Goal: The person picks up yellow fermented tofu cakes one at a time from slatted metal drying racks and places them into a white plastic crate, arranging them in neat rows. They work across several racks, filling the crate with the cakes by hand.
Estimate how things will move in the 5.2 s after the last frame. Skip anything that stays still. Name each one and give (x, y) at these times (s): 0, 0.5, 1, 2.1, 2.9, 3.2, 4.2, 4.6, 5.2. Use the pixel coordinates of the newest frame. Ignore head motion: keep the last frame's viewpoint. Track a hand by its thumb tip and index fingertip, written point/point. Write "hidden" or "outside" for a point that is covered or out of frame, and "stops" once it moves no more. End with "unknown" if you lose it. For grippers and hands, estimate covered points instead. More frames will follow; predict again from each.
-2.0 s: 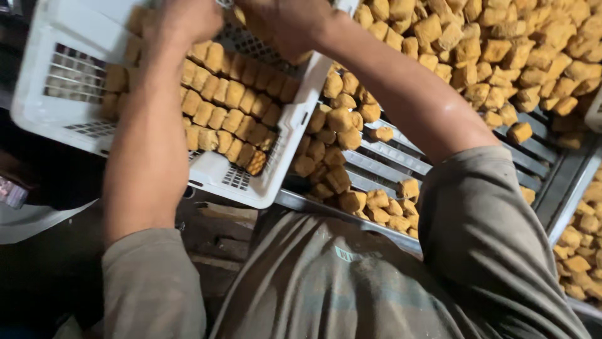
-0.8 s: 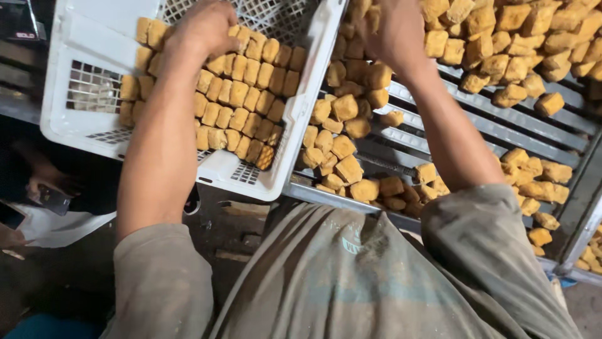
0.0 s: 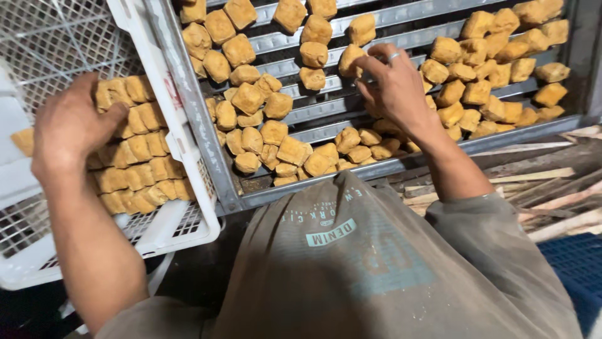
row of yellow tofu cakes: (353, 61) (367, 23) (369, 20) (337, 12) outside outside outside (32, 90) (33, 102)
left hand: (124, 107)/(91, 77) (124, 111)/(95, 77) (123, 109)/(96, 77) (129, 108)/(99, 74) (137, 108)/(105, 82) (155, 107)/(118, 73) (176, 83)/(138, 51) (189, 82)/(157, 58) (188, 88)/(166, 70)
right hand: (355, 83)/(352, 62) (360, 40)/(369, 21) (364, 31)/(384, 13) (327, 38)/outside (324, 3)/outside (321, 10)/outside (44, 103)/outside (81, 89)/outside (11, 112)/(6, 86)

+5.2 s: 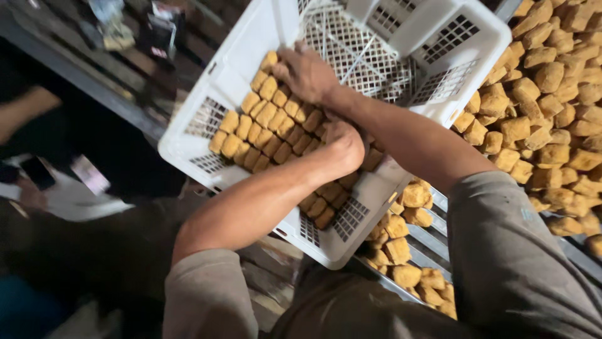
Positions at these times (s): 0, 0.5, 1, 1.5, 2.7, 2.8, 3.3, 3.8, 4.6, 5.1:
row of yellow tofu cakes: (280, 72) (293, 81) stops
row of yellow tofu cakes: hidden hidden hidden (498, 254) (490, 209) (501, 193) (510, 180) (478, 169) (489, 189) (448, 175)
left hand: (351, 149)/(348, 125) (337, 112)/(330, 99) (323, 120)/(318, 78) (322, 119)/(318, 75) (331, 128)/(329, 87) (331, 129)/(328, 87) (334, 130)/(329, 88) (337, 131)/(335, 89) (339, 126)/(336, 87) (347, 117)/(343, 79)
right hand: (271, 67)/(277, 50) (374, 43)/(383, 7) (456, 185)/(467, 170) (480, 246)/(505, 244) (474, 210)/(496, 200) (479, 199)/(505, 191) (480, 179)/(521, 174) (454, 169)/(495, 163) (449, 188)/(511, 181) (412, 192)/(466, 168)

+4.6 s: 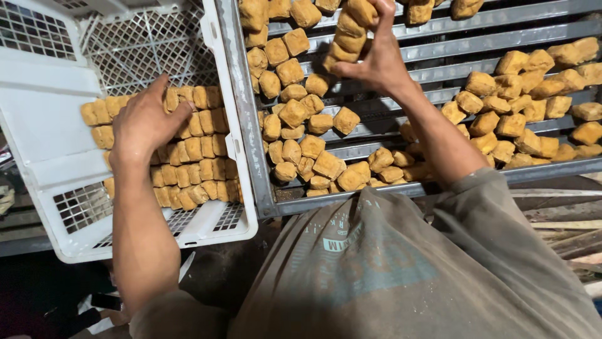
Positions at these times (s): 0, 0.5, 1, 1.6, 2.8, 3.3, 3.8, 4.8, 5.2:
row of yellow tofu cakes: (350, 34) (313, 55) (311, 15) (185, 65) (178, 74) stops
row of yellow tofu cakes: hidden hidden hidden hidden hidden hidden (445, 93) (410, 83) (385, 69)
left hand: (190, 106)/(160, 76) (185, 93)/(154, 65) (172, 63)/(154, 46) (160, 66)/(132, 39) (160, 79)/(128, 54) (160, 94)/(134, 85) (170, 98)/(140, 72) (175, 104)/(145, 76) (179, 103)/(149, 75)
right hand: (332, 62)/(360, 8) (314, 94)/(320, 34) (306, 57)/outside (198, 64)/(150, 54) unknown

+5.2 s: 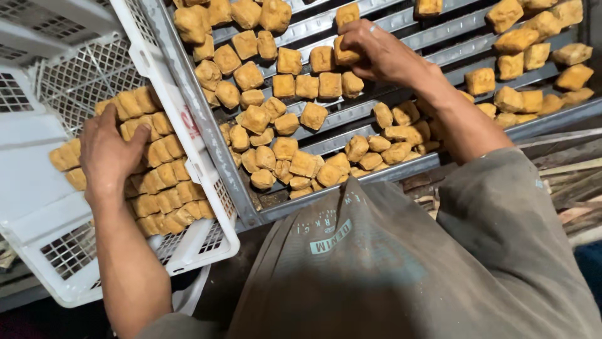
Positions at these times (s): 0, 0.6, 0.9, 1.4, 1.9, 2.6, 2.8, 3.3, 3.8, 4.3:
row of yellow tofu cakes: (347, 51) (328, 41) (335, 79) (291, 75) (289, 60) (60, 71) outside (19, 109) (55, 116) (57, 119)
left hand: (146, 128)/(110, 106) (148, 129)/(111, 104) (149, 128)/(113, 105) (142, 131)/(110, 108) (143, 110)/(112, 94) (144, 88)/(97, 86) (150, 89)/(116, 87) (176, 102)/(163, 94) (188, 98)/(155, 83) (194, 110)/(177, 97)
right hand: (353, 66)/(346, 42) (328, 70)/(326, 30) (334, 102)/(322, 73) (300, 99)/(285, 78) (291, 91)/(275, 48) (151, 141)/outside (71, 124)/outside (72, 108)/outside (96, 111)/(31, 120) (40, 124)/(49, 118)

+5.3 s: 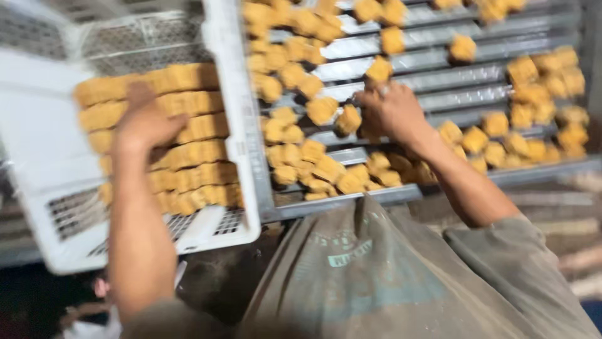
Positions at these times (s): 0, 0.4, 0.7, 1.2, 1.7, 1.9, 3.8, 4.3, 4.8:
row of yellow tofu cakes: hidden hidden (384, 134) (386, 134) (441, 111) (439, 102) hidden (178, 44) (176, 41)
left hand: (187, 115)/(143, 85) (166, 103)/(141, 80) (155, 99)/(131, 81) (159, 104)/(137, 82) (165, 105)/(145, 81) (161, 105)/(139, 81) (133, 60)/(110, 32) (161, 44)/(124, 17) (165, 56)/(133, 28)
right hand: (366, 116)/(353, 94) (384, 152)/(386, 132) (402, 148)/(405, 127) (381, 151)/(393, 135) (423, 121)/(455, 107) (418, 110)/(451, 95) unknown

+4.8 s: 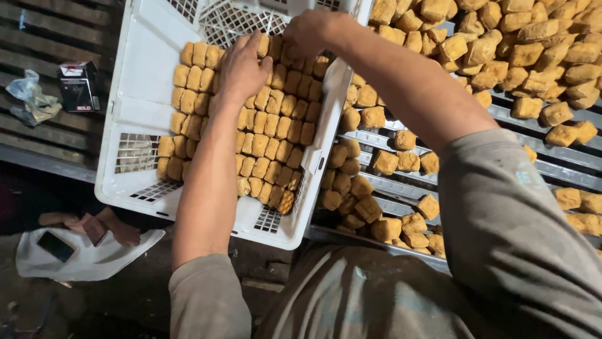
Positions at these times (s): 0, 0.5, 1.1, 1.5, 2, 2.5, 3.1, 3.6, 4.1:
stack of yellow tofu cakes: hidden hidden (430, 169) (431, 160) (417, 166) (387, 164) (431, 125) (487, 109) hidden
left hand: (271, 57)/(255, 24) (269, 53)/(259, 25) (264, 60)/(261, 45) (271, 60)/(264, 44) (268, 65)/(261, 45) (270, 65)/(259, 53) (269, 64)/(262, 43) (263, 67)/(256, 45) (271, 63)/(252, 30)
right hand: (286, 60)/(288, 44) (283, 45)/(269, 21) (425, 181)/(436, 156) (418, 169)/(441, 160) (404, 179)/(418, 163) (380, 177)/(388, 165) (419, 142)/(436, 118) (463, 109)/(509, 87) unknown

